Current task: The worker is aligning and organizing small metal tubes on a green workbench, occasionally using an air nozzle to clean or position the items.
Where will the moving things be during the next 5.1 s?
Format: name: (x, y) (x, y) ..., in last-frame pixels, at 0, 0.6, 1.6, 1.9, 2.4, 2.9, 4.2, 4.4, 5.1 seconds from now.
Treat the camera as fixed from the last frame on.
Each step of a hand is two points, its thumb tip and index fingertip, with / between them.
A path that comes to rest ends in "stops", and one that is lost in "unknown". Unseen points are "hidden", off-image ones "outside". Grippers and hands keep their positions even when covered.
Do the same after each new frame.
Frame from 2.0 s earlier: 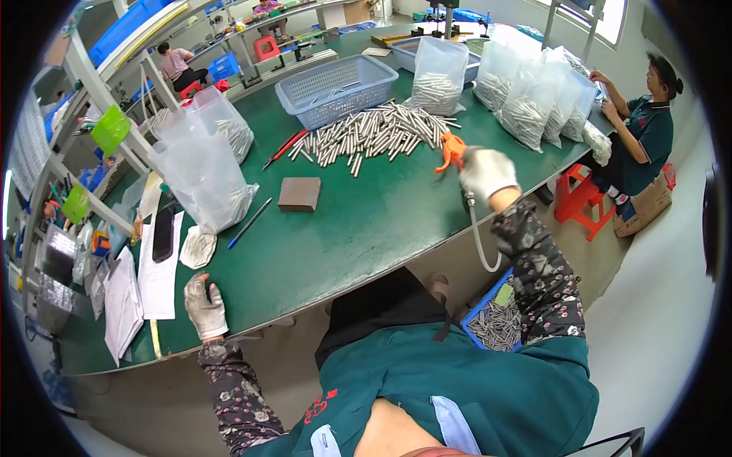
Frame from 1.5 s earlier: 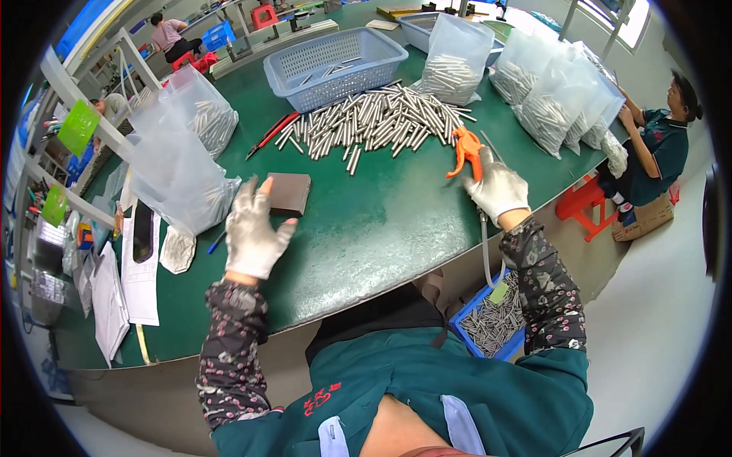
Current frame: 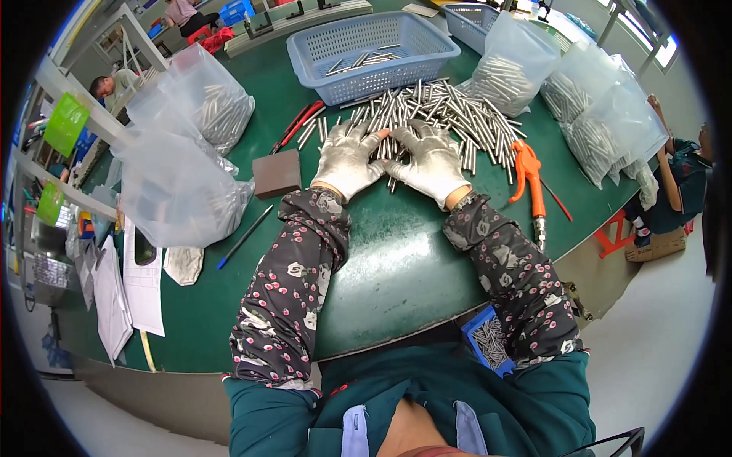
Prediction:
loose bunch of metal tubes: (389, 146) (365, 251) (356, 283) (351, 283) (351, 282) (353, 283) (350, 277) (339, 276) (351, 278)
row of metal tubes: hidden hidden (453, 267) (449, 270) (450, 273) (454, 269) (463, 266) (469, 257) (472, 259)
left hand: (381, 164)/(383, 130) (369, 299)/(364, 256) (430, 308)/(437, 270) (413, 313)/(422, 284) (423, 300)/(423, 281) (430, 303)/(429, 287) (404, 268)/(403, 242) (414, 265)/(401, 238) (436, 273)/(428, 259)
right hand: (384, 166)/(394, 131) (383, 289)/(373, 257) (454, 293)/(470, 262) (483, 287)/(473, 274) (467, 281)/(452, 273) (460, 281)/(472, 257) (452, 305)/(449, 270) (456, 281)/(457, 255) (458, 278)/(459, 246)

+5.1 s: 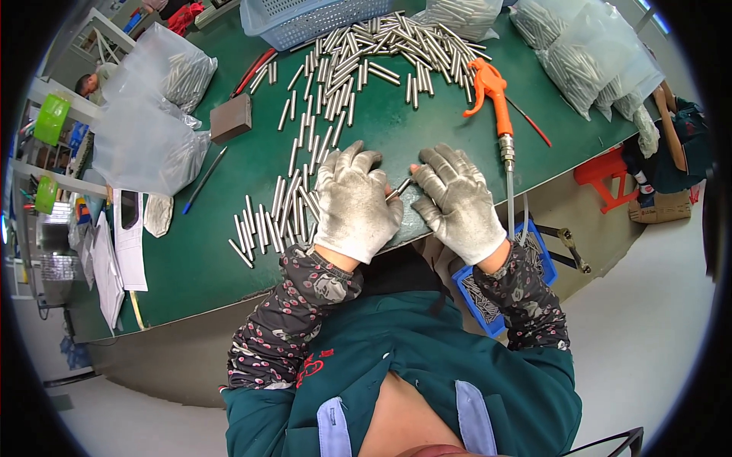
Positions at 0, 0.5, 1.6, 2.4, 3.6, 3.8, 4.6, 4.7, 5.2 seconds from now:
loose bunch of metal tubes: (297, 206) (294, 205) (287, 207) (286, 211) stops
row of metal tubes: (440, 189) (443, 190) (438, 179) (457, 176) (457, 176) (451, 177) (421, 204) stops
left hand: (392, 199)/(383, 185) (403, 202)/(406, 192) (374, 186)/(357, 173) (349, 239)/(339, 225) (344, 236)/(345, 215) (355, 244)/(353, 210) (347, 243)/(326, 212) (343, 244)/(321, 216) (329, 233)/(317, 213)
right hand: (418, 205)/(416, 168) (427, 207)/(419, 170) (416, 215)/(412, 176) (397, 194)/(384, 189) (378, 232)/(384, 219) (405, 208)/(408, 197) (379, 200)/(378, 194) (378, 201)/(376, 194) (368, 204)/(345, 201)

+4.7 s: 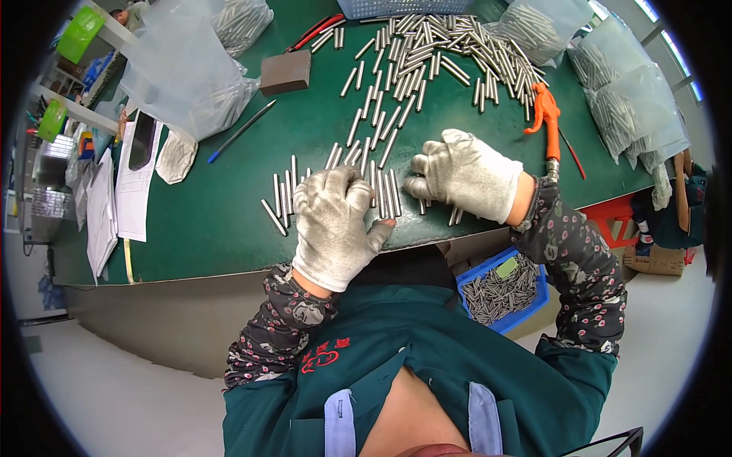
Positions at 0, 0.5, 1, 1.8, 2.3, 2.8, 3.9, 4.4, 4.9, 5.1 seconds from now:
loose bunch of metal tubes: (326, 183) (321, 185) (317, 187) (316, 187) (317, 188) (321, 188) (308, 194) stops
row of metal tubes: (469, 202) (469, 202) (469, 202) (469, 202) (469, 202) (469, 202) (478, 204) (482, 203) (490, 216) (477, 209)
left hand: (381, 227)/(368, 194) (369, 214)/(364, 190) (370, 197)/(364, 182) (372, 194)/(364, 182) (381, 194)/(368, 192) (397, 209)/(393, 199) (456, 241)/(458, 177) (463, 239)/(469, 186) (471, 233)/(470, 204) (450, 232)/(459, 197)
right hand: (427, 191)/(426, 184) (416, 192)/(392, 184) (416, 197)/(399, 189) (430, 179)/(419, 168) (405, 187)/(406, 160) (467, 166)/(455, 153) (469, 234)/(486, 169) (476, 234)/(485, 172) (478, 245)/(479, 182) (461, 241)/(475, 179)

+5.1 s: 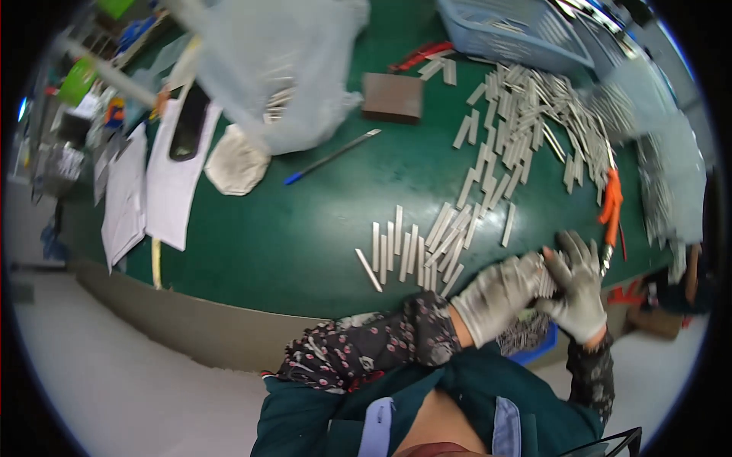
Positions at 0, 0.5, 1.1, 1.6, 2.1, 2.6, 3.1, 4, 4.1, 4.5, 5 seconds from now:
loose bunch of metal tubes: (423, 249) (441, 240) (440, 235) (435, 243) (444, 239) (419, 246) (423, 241) (422, 238) (424, 239) (421, 239) (427, 234)
row of metal tubes: (548, 280) (524, 281) stops
left hand: (521, 293)/(536, 266) (446, 285)/(454, 258) (437, 252)/(437, 232) (458, 274)/(453, 256) (447, 255)/(442, 249) (471, 281)/(465, 268) (443, 259)/(440, 246) (435, 263)/(434, 252) (436, 263)/(435, 252) (437, 263)/(435, 253) (442, 234)/(429, 214)
right hand: (531, 305)/(552, 253) (520, 231)/(510, 219) (468, 217)/(479, 200) (488, 224)/(488, 205) (485, 247)/(484, 228) (504, 276)/(496, 270) (491, 243)/(485, 235) (487, 231)/(483, 225) (486, 236)/(481, 229) (483, 236)/(482, 226) (490, 231)/(497, 223)

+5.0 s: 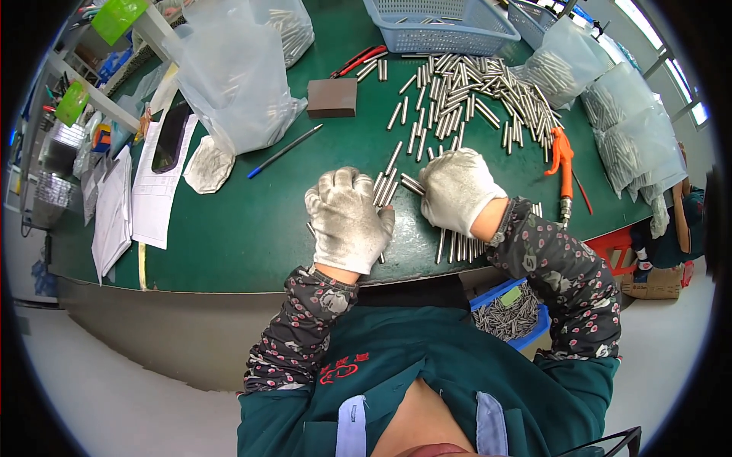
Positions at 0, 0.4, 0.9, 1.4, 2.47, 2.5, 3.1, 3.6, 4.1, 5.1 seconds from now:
loose bunch of metal tubes: (366, 208) (364, 214) (365, 223) (366, 223) (362, 227) (362, 229) (344, 218) stops
row of metal tubes: (476, 242) (476, 242) (476, 242) (476, 242) (456, 236) (456, 238) (482, 241) (494, 245) (497, 241) (470, 249)
left hand: (382, 209)/(366, 191) (382, 219)/(366, 199) (389, 259)/(371, 206) (388, 257)/(373, 211) (381, 255)/(371, 214) (382, 255)/(372, 216) (418, 279)/(419, 253) (425, 281)/(423, 251) (435, 276)/(424, 251) (386, 270)/(374, 238)
right hand: (429, 200)/(436, 193) (418, 182)/(408, 170) (405, 201)/(394, 179) (406, 223)/(406, 186) (413, 248)/(405, 211) (417, 241)/(409, 207) (453, 277)/(456, 214) (467, 277)/(466, 222) (482, 274)/(493, 205) (458, 161)/(443, 151)

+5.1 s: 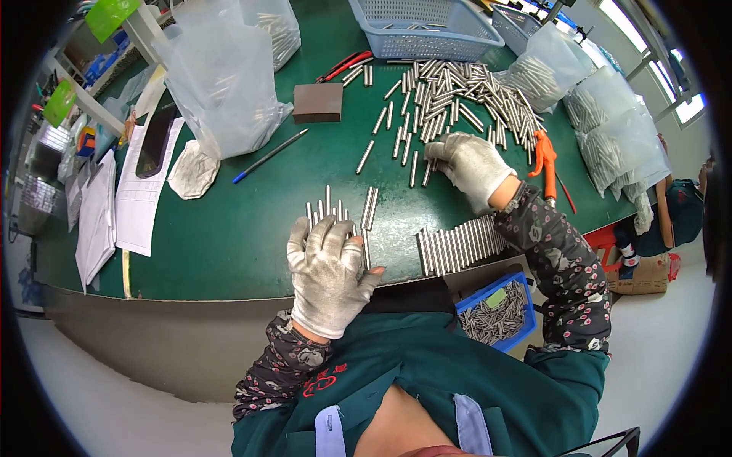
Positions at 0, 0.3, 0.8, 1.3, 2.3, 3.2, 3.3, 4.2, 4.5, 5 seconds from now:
left hand: (372, 274)/(360, 240) (372, 272)/(360, 238) (367, 250)/(357, 222) (364, 248)/(356, 219) (373, 246)/(362, 217) (363, 239)/(348, 205) (363, 237)/(347, 204) (355, 245)/(347, 213) (354, 245)/(347, 212) (345, 242)/(333, 201)
right hand: (442, 164)/(427, 154) (443, 159)/(436, 149) (463, 177)/(450, 162) (449, 183)/(448, 175) (414, 186)/(419, 173) (397, 189)/(390, 183) (396, 189)/(389, 182) (369, 187)/(369, 177) (383, 185)/(385, 174) (374, 213)/(364, 189)

